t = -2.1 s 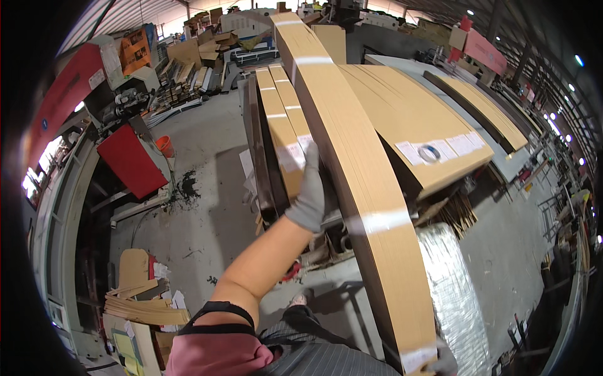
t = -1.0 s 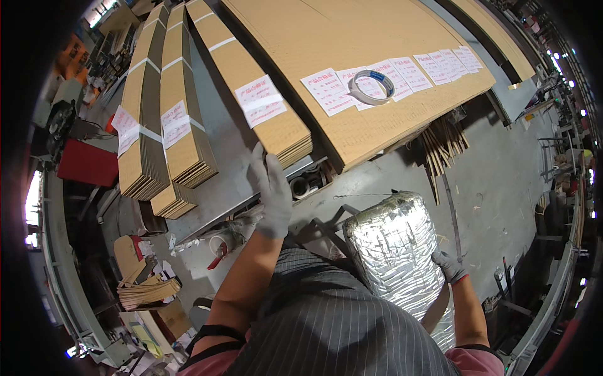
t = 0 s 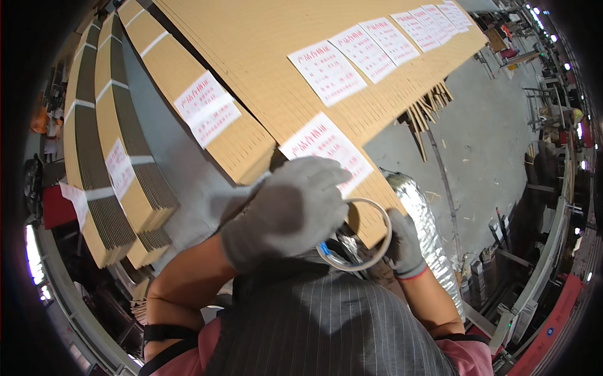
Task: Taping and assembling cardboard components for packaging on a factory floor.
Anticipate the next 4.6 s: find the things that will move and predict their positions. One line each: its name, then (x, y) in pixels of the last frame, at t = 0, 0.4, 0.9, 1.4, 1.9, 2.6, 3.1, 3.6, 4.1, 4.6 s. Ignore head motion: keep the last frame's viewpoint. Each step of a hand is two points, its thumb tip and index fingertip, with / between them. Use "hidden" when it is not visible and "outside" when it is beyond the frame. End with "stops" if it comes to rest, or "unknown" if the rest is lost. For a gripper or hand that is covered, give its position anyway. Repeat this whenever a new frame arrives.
taped cardboard strip bundle: (264, 99) (307, 138) (307, 138) (309, 139) (291, 123) (355, 168) (336, 173) (322, 147) (359, 209) (372, 198)
thin white tape roll: (354, 235) (402, 258) (361, 248) (327, 239) (414, 176) (407, 172) (335, 253) (411, 193) (424, 188) (418, 193)
left hand: (339, 220)/(328, 207) (387, 231)/(370, 226) (338, 220)/(343, 200) (312, 266)/(287, 251) (378, 224)/(392, 188) (328, 234)/(322, 232) (321, 285)/(309, 269) (375, 225)/(395, 179) (410, 279)/(415, 250) (341, 219)/(345, 207)
right hand: (386, 215)/(371, 196) (423, 289)/(413, 270) (378, 180)/(372, 173) (358, 217)/(360, 188) (405, 192)/(419, 188) (407, 178)/(403, 172) (356, 229)/(371, 193) (398, 217)/(429, 207) (429, 209)/(420, 199) (374, 188)/(364, 185)

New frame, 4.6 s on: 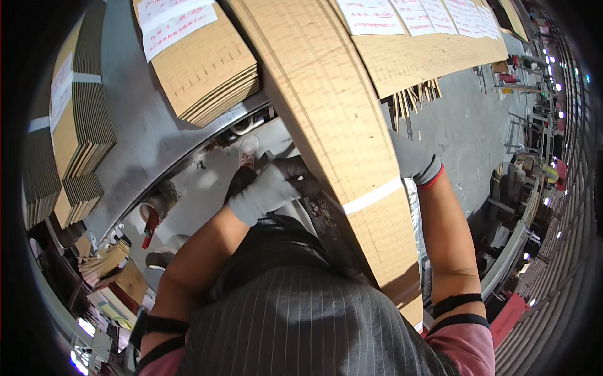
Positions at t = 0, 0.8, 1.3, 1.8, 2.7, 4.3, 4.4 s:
taped cardboard strip bundle: (358, 169) (375, 210) (386, 231) (379, 242) (363, 274) (347, 272) (326, 280)
thin white tape roll: (427, 177) (417, 185) (405, 150) (434, 117) (331, 230) hidden hidden
left hand: (315, 187)/(321, 174) (395, 199)/(373, 171) (366, 209)/(394, 186) (239, 201)/(236, 205) (320, 269)/(269, 243) (311, 317)/(351, 334) (278, 335)/(305, 348)
right hand: (363, 159)/(351, 153) (422, 162)/(408, 157) (403, 148)/(404, 152) (443, 119)/(439, 119) (323, 208)/(356, 157) (388, 340)/(374, 330) (400, 352)/(398, 342)

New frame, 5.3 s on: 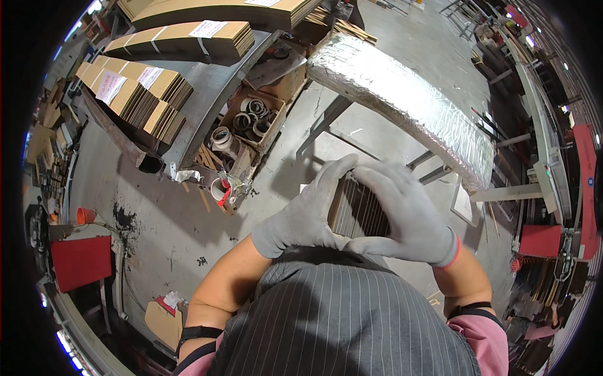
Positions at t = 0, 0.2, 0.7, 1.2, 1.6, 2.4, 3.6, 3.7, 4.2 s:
taped cardboard strip bundle: (360, 209) (351, 218) (356, 204) (356, 218) (370, 224) (408, 221) (266, 28) (242, 30) (200, 12)
left hand: (356, 256)/(351, 154) (342, 259)/(340, 152) (340, 240)/(339, 186) (333, 244)/(338, 193) (340, 255)/(353, 210) (386, 246)/(400, 225) (229, 42)/(234, 48) (237, 31)/(225, 39) (281, 106)/(280, 100)
right hand: (352, 248)/(361, 171) (347, 255)/(353, 190) (365, 244)/(370, 174) (365, 248)/(369, 191) (380, 253)/(386, 200) (580, 207)/(593, 157) (415, 94)/(413, 76) (380, 46)/(356, 57) (402, 88)/(397, 70)

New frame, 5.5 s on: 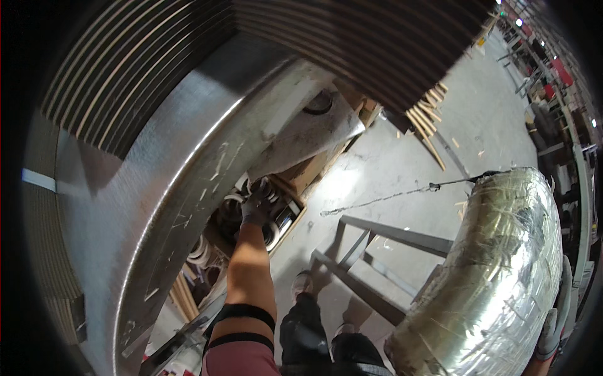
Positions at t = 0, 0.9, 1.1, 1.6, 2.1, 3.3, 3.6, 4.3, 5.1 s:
right hand: (555, 310)/(567, 262) (540, 271)/(506, 245) (532, 244)/(501, 227) (563, 152)/(489, 96) (500, 45)/(405, 55) unknown

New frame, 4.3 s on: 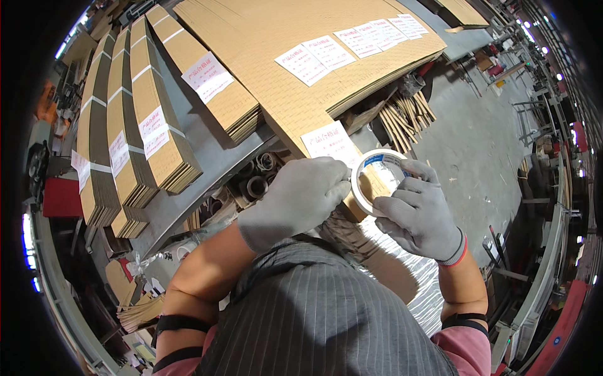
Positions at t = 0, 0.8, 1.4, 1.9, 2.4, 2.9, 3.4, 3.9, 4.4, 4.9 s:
taped cardboard strip bundle: (283, 94) (297, 120) (283, 101) (309, 125) (327, 146) (305, 135) (298, 120) (330, 158) (332, 169) (370, 204)
white tape roll: (382, 181) (366, 158) (354, 141) (376, 144) (371, 139) (312, 191) (372, 151) (373, 164) (297, 195) (361, 151)
left hand: (348, 185)/(344, 178) (311, 193)/(320, 179) (347, 129)/(342, 141) (362, 194)/(379, 180) (304, 198)/(307, 204) (297, 215)/(291, 199) (343, 185)/(362, 151) (288, 231)/(279, 238) (290, 203)/(288, 190) (350, 176)/(342, 152)
right hand: (376, 222)/(379, 209) (349, 152)/(343, 148) (364, 149)/(362, 140) (376, 146)/(385, 149) (375, 149)/(372, 147) (323, 179)/(329, 155) (367, 151)/(380, 148) (391, 189)/(384, 183) (316, 186)/(316, 139) (373, 165)/(379, 158)

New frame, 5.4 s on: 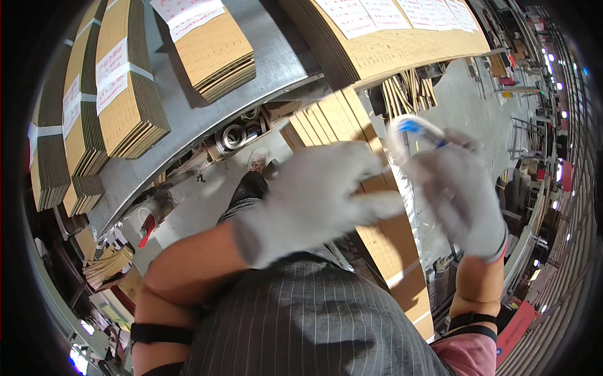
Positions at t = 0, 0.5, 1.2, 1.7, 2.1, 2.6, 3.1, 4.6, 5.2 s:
taped cardboard strip bundle: (386, 240) (386, 240) (377, 237) (384, 234) (366, 249) (353, 278) (447, 318) (237, 335) (251, 335)
white tape roll: (419, 146) (339, 167) (281, 184) (404, 158) (437, 85) outside outside hidden hidden
left hand: (390, 204)/(366, 184) (314, 176)/(326, 165) (270, 200)/(254, 190) (374, 195)/(375, 155) (344, 184)/(344, 172) (319, 235)/(313, 201) outside/(419, 366) (204, 360)/(214, 366) (219, 367)/(231, 365)
right hand: (428, 181)/(415, 168) (356, 159)/(346, 145) (330, 186)/(330, 126) (470, 147)/(446, 123) (415, 114)/(425, 114) (400, 330)/(387, 301) (346, 315)/(350, 294) outside outside

